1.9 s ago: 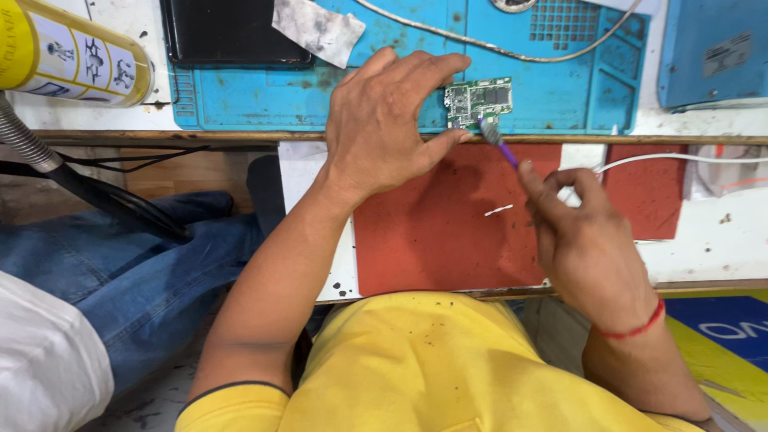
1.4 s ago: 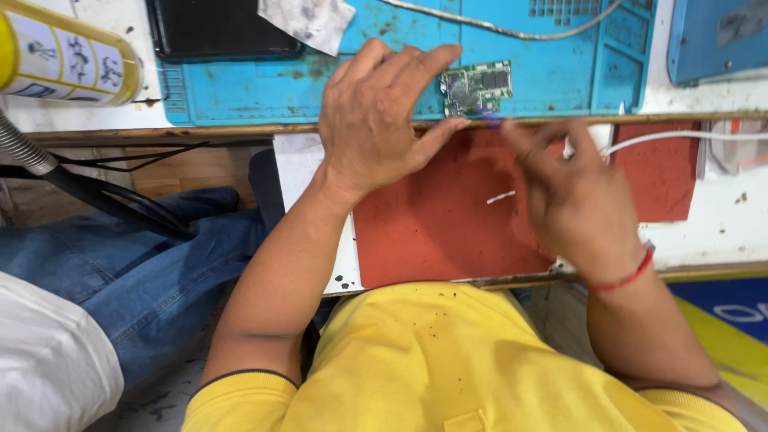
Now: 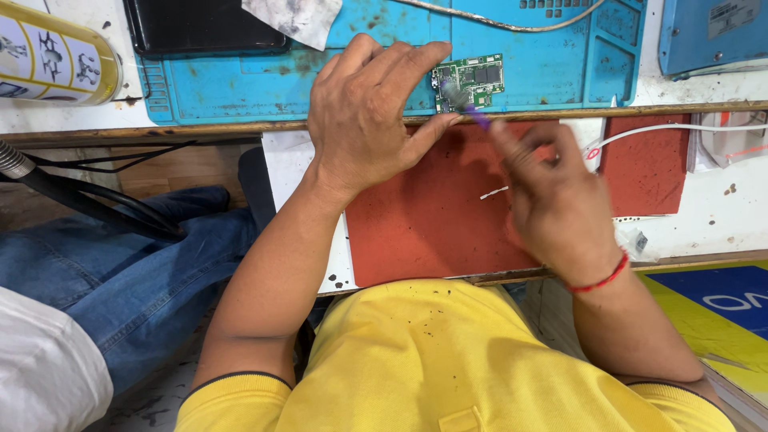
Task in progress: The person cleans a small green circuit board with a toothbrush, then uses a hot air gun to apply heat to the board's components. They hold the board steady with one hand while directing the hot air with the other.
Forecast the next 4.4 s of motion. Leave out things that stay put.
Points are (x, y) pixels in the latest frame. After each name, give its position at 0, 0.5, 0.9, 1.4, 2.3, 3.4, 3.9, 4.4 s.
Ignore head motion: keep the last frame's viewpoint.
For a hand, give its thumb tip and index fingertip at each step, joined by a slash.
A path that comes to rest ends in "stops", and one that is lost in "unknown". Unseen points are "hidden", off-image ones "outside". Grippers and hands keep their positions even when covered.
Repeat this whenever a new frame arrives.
purple and teal toothbrush: (502, 138) (519, 98) (515, 160) (531, 116) (506, 129) (481, 121) (495, 150) (520, 131)
right hand: (510, 171)/(497, 124) (534, 142)/(511, 93) (522, 177)/(499, 126) (537, 160)/(520, 111) (517, 165)/(500, 125) (508, 163)/(484, 117) (515, 180)/(492, 128) (521, 167)/(515, 118)

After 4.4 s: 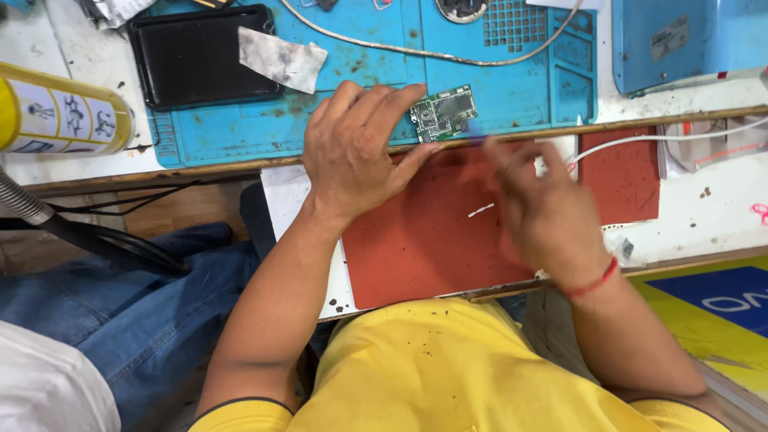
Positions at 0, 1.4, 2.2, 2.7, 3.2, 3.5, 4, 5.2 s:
purple and teal toothbrush: (498, 154) (498, 142) (481, 176) (500, 150) (514, 127) (494, 155) (475, 171) (474, 162)
right hand: (502, 187)/(492, 142) (503, 174)/(486, 132) (486, 190)/(457, 147) (506, 184)/(496, 144) (513, 161)/(498, 116) (504, 188)/(492, 148) (497, 191)/(465, 152) (497, 186)/(468, 149)

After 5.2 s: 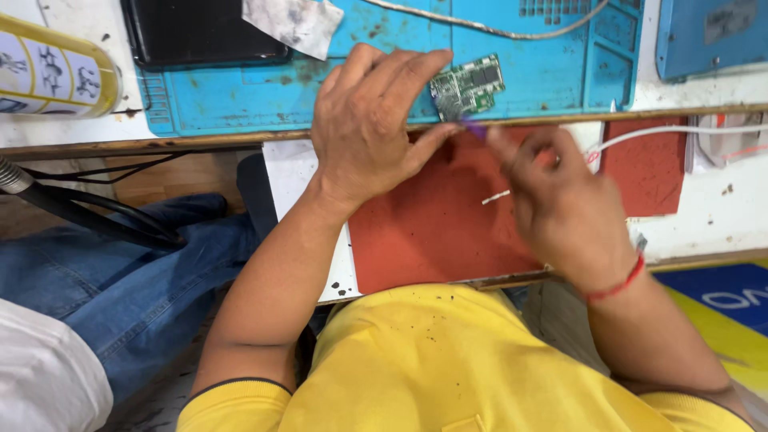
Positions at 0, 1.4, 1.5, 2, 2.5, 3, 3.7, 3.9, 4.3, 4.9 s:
purple and teal toothbrush: (498, 144) (512, 164) (530, 120) (533, 108) (545, 115) (531, 160) (496, 154) (516, 131) (520, 136) (513, 125)
right hand: (520, 172)/(493, 130) (520, 184)/(497, 140) (530, 153)/(520, 110) (534, 144)/(524, 96) (545, 151)/(530, 101) (537, 183)/(518, 135) (520, 187)/(489, 136) (519, 165)/(508, 116) (531, 171)/(511, 125) (515, 162)/(508, 115)

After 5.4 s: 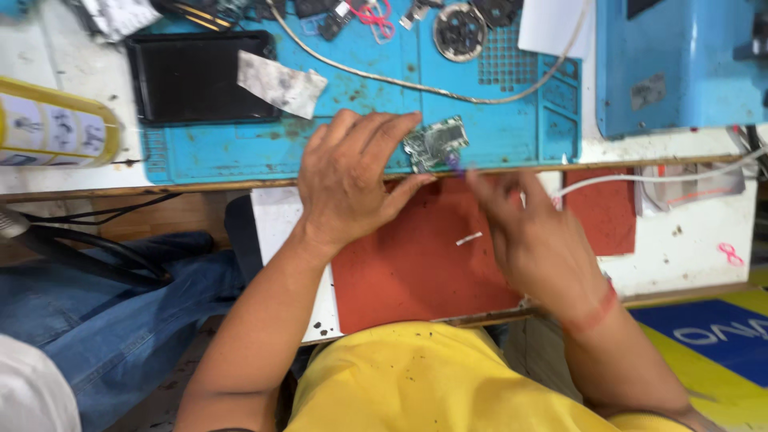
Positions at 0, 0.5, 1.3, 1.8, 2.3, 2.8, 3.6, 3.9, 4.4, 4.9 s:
purple and teal toothbrush: (479, 186) (452, 175) (465, 191) (484, 193) (491, 180) (484, 176) (453, 207) (481, 178) (492, 182) (482, 186)
left hand: (432, 179)/(418, 111) (425, 185)/(413, 111) (428, 182)/(418, 120) (428, 186)/(418, 128) (431, 183)/(423, 127) (428, 184)/(414, 126) (419, 191)/(419, 127) (430, 186)/(415, 127) stops
right hand: (491, 215)/(468, 171) (484, 211)/(449, 168) (490, 231)/(463, 189) (494, 223)/(475, 184) (497, 213)/(486, 170) (493, 209)/(478, 169) (475, 230)/(446, 189) (489, 211)/(475, 174) (500, 212)/(485, 168) (489, 223)/(474, 177)

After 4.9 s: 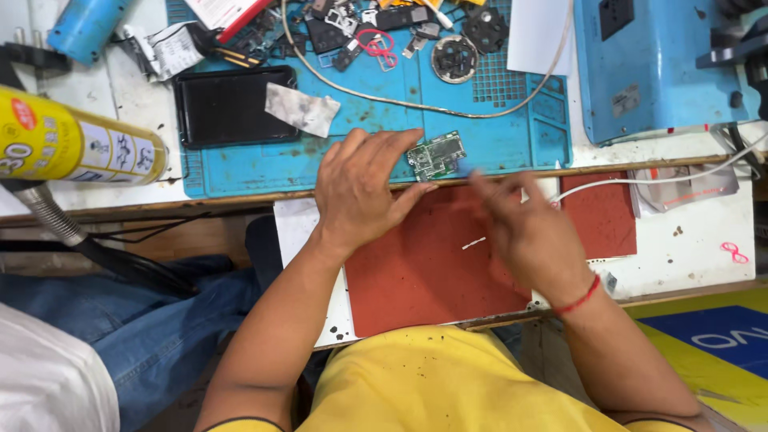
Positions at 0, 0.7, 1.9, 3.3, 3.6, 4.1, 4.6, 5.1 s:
purple and teal toothbrush: (482, 187) (467, 207) (481, 186) (475, 197) (503, 174) (495, 175) (448, 241) (436, 246)
yellow cleaner spray can: (62, 142) (62, 142) (62, 142) (62, 142) (62, 142) (18, 122) outside outside
black hot air gun with hose: (12, 180) (12, 180) (12, 180) (12, 180) (12, 180) (12, 180) (12, 180) outside
left hand: (429, 189)/(416, 136) (428, 187)/(417, 130) (436, 189)/(419, 132) (430, 190)/(417, 135) (416, 203)/(397, 161) (87, 119)/outside unknown
right hand: (490, 222)/(474, 180) (493, 233)/(465, 192) (487, 213)/(469, 179) (486, 219)/(463, 183) (502, 204)/(492, 172) (497, 202)/(510, 165) (459, 259)/(457, 247) (458, 264)/(456, 255)

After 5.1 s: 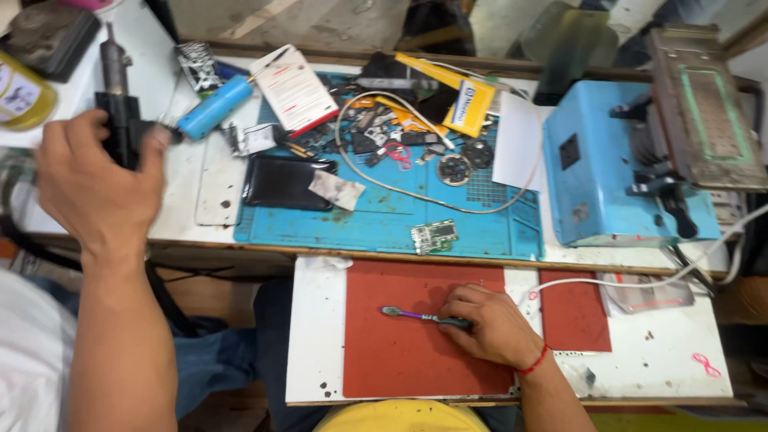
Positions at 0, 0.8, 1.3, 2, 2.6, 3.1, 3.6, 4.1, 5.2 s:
black hot air gun with hose: (120, 126) (106, 135) (123, 162) (409, 310) (339, 309) (358, 223) (348, 224) (346, 218) (355, 224)
left hand: (133, 144)/(73, 126) (123, 188)/(90, 169) (153, 179)/(118, 169) (415, 430)/(395, 395) (357, 303)/(383, 278) (388, 216)/(403, 212) (380, 218)/(397, 208) (375, 212)/(394, 206) (382, 217)/(398, 210)
right hand: (447, 330)/(445, 321) (440, 335)/(441, 322) (433, 324)/(437, 310) (411, 296)/(426, 293) (493, 266)/(472, 251) (464, 257)/(453, 229) (461, 245)/(456, 222) stops

